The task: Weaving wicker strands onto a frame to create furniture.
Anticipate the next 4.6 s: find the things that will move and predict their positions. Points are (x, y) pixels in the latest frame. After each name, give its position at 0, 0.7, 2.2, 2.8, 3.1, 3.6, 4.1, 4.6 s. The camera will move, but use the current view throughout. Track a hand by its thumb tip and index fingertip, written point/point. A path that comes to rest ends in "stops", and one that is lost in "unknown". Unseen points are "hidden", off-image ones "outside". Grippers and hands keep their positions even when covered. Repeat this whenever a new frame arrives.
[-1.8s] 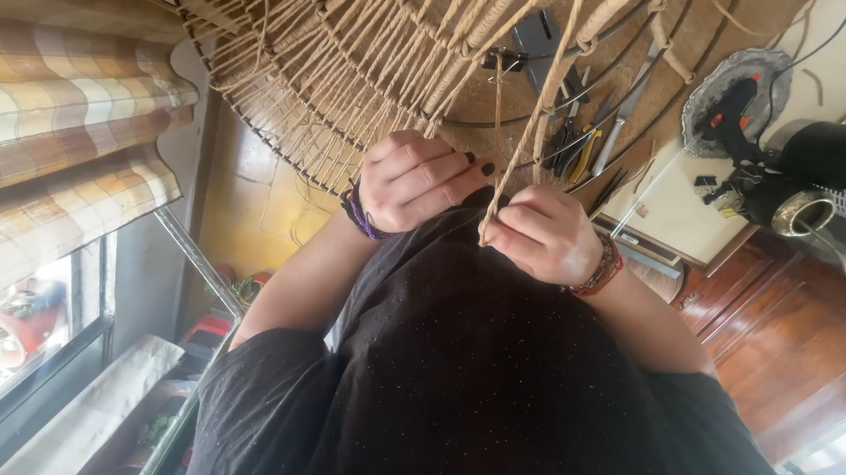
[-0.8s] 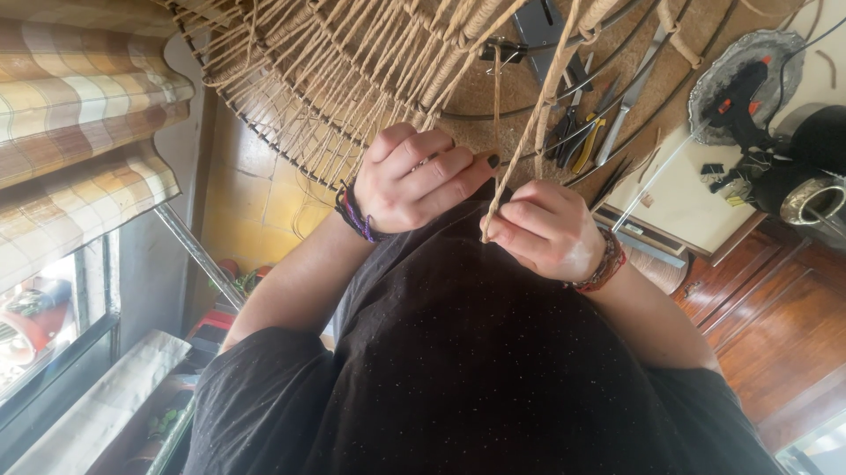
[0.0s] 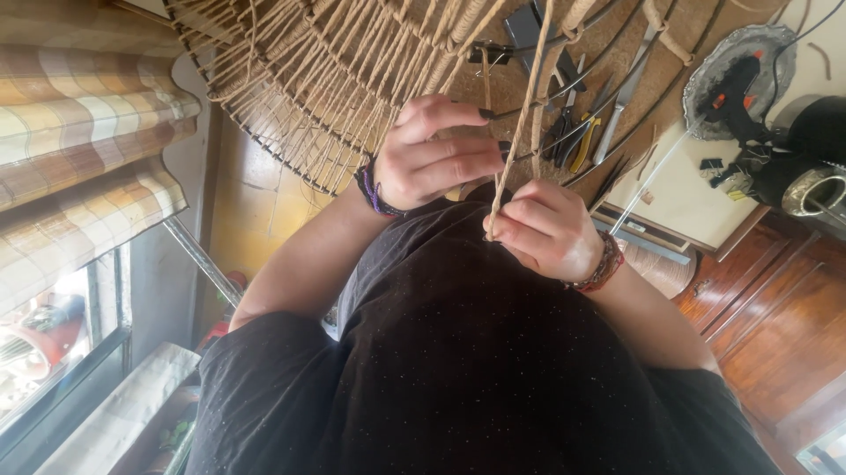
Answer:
long tan wicker strand: (524, 116) (528, 115) (503, 162) (515, 155) (543, 160) (526, 163) (550, 166) (550, 166)
left hand: (496, 172)/(504, 166) (503, 173)/(498, 167) (481, 158)/(490, 138) (497, 169)/(492, 149) (507, 171)/(492, 139) (496, 167)/(492, 135) (501, 169)/(503, 142) (512, 175)/(508, 145)
right hand: (493, 232)/(495, 229) (501, 227)/(501, 226) (480, 215)/(488, 218) (489, 223)/(485, 220) (502, 212)/(486, 212) (518, 150)/(516, 157) (558, 157)/(561, 144) (553, 146)/(574, 134)

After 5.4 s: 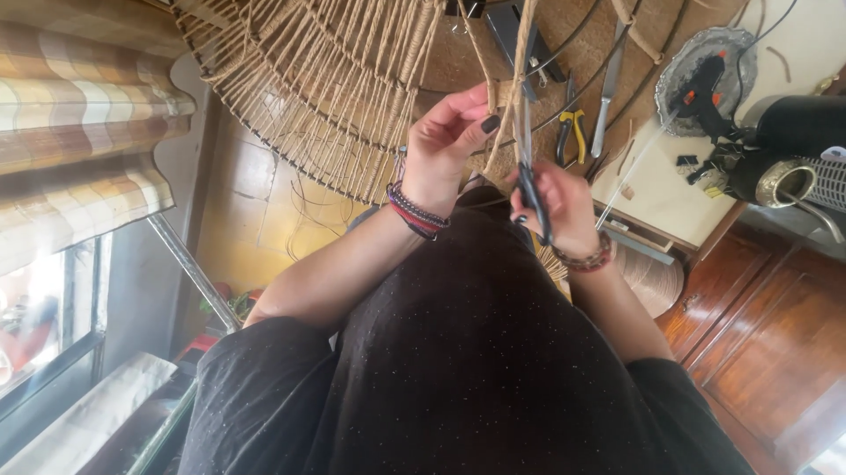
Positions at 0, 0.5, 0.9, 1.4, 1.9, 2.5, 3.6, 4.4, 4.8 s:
black-handled scissors: (527, 178) (503, 149) (502, 150) (544, 159) (538, 71) (513, 55) stops
black hot glue gun: (705, 92) (705, 92) (705, 92) (705, 92) (705, 92) (713, 83) (759, 67) (591, 93) (568, 92)
left hand: (492, 128)/(487, 93) (488, 126)/(484, 92) (486, 124)/(482, 94) (482, 125)/(478, 92) (493, 110)/(490, 81) (505, 107)/(505, 88) (507, 108)/(500, 97) (477, 128)/(475, 100) (475, 128)/(474, 99)
right hand: (509, 209)/(514, 172) (484, 179)/(497, 152) (476, 178)/(492, 159) (536, 192)/(539, 157) (542, 96)/(555, 86) (712, 116)/(738, 93) (756, 82)/(770, 91) (611, 119)/(628, 82) (581, 116)/(609, 72)

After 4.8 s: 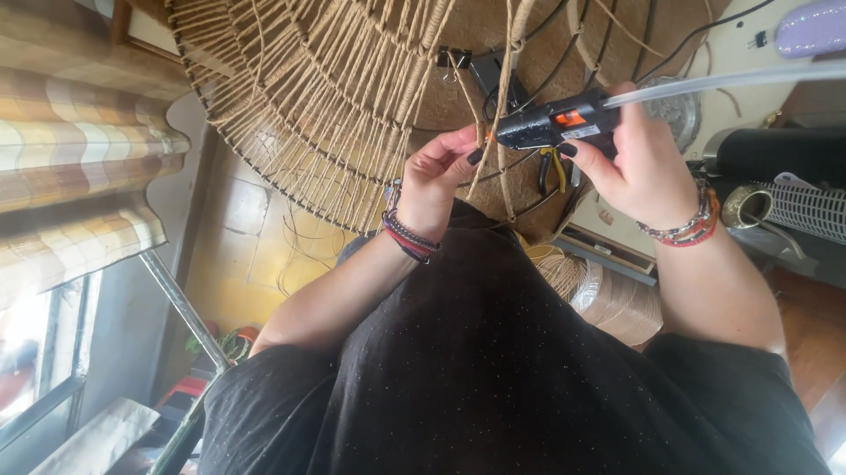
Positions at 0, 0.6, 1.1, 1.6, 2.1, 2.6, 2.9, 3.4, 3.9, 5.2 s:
black hot glue gun: (560, 124) (555, 126) (553, 124) (553, 119) (557, 119) (557, 127) (551, 133) (558, 122) (657, 139) (664, 136)
long tan wicker strand: (504, 92) (504, 92) (504, 92) (504, 92) (504, 92) (504, 92) (504, 92) (504, 92) (504, 92) (548, 100)
left hand: (477, 157)/(475, 132) (475, 158)/(473, 133) (475, 157)/(473, 133) (476, 159)/(474, 133) (478, 160)/(475, 133) (477, 160)/(474, 131) (478, 160)/(476, 131) (481, 158)/(478, 130) (483, 152)/(483, 123) (489, 131)/(496, 114)
right hand: (572, 144)/(593, 106) (569, 147)/(593, 107) (565, 143)/(588, 101) (564, 137)/(590, 93) (569, 139)/(597, 100) (569, 146)/(598, 110) (565, 155)/(594, 111) (568, 144)/(595, 106) (650, 152)/(682, 124) (527, 190)/(517, 190)

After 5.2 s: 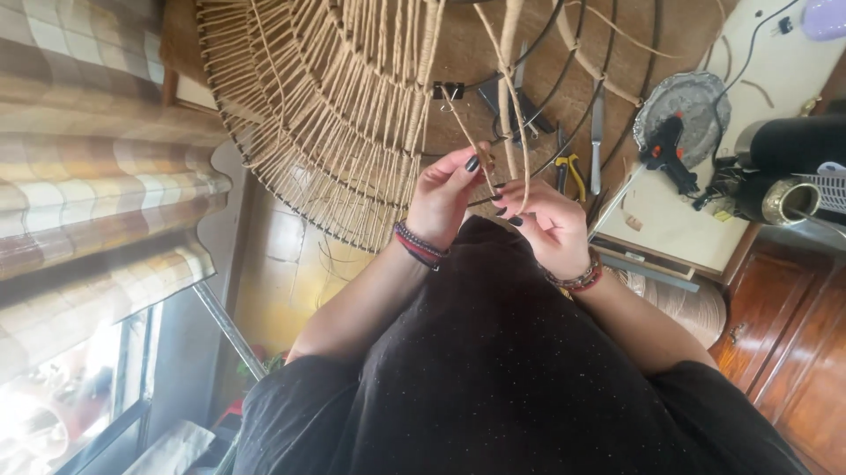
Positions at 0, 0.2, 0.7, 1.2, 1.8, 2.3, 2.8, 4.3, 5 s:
long tan wicker strand: (521, 129) (523, 124) (522, 114) (528, 115) (512, 119) (508, 122) (508, 132) (586, 113) (586, 113)
left hand: (475, 161)/(480, 144) (481, 155)/(490, 142) (483, 154)/(496, 149) (462, 147)/(463, 112) (480, 144)/(480, 189) (477, 173)/(474, 192) (486, 163)/(499, 192) (610, 187)/(616, 176) (504, 196)/(508, 224)
right hand: (511, 214)/(502, 214) (511, 212)/(504, 213) (511, 211)/(503, 210) (512, 215)/(503, 213) (498, 223)/(494, 220) (495, 225)/(487, 224) (496, 223)/(490, 217) (651, 179)/(671, 157) (565, 186)/(551, 180)

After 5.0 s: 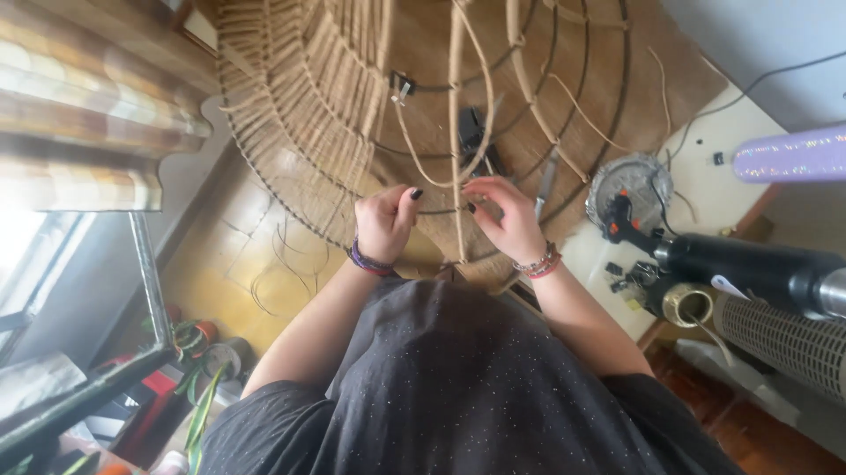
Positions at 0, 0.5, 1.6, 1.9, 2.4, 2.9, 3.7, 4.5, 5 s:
black binder clip: (402, 84) (402, 84) (402, 84) (402, 84) (402, 84) (402, 84) (391, 76) (544, 206) hidden
long tan wicker strand: (486, 132) (425, 81) outside outside (433, 33) (475, 22) (284, 4) (239, 2) outside
left hand: (413, 189)/(413, 219) outside outside outside outside outside outside outside outside
right hand: (473, 205)/(461, 193) (438, 167)/(423, 156) outside outside outside (396, 4)/(397, 14) (403, 123)/(402, 97) (538, 224)/(529, 221) (555, 206)/(589, 195)

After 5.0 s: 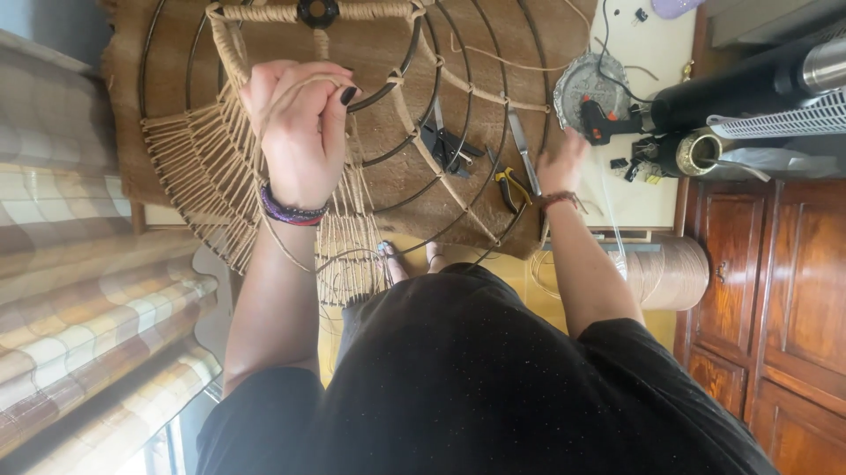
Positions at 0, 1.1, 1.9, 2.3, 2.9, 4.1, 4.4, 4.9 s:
long tan wicker strand: (268, 222) (280, 210) (299, 189) (378, 312) (371, 154) (353, 142) (428, 81) (432, 150)
left hand: (334, 81)/(348, 95) (312, 87)/(330, 83) (314, 88)/(333, 85) (344, 235)/(363, 234) (328, 228)/(332, 198) (299, 181)/(350, 124) (336, 141)/(353, 122) (370, 202)/(392, 203)
right hand: (545, 154)/(566, 126) (358, 164)/(365, 166) (357, 170)/(363, 167) (366, 169)/(372, 164) (422, 129)/(406, 129) (387, 136)/(392, 151) (458, 221)/(486, 201) (445, 269)/(453, 270)

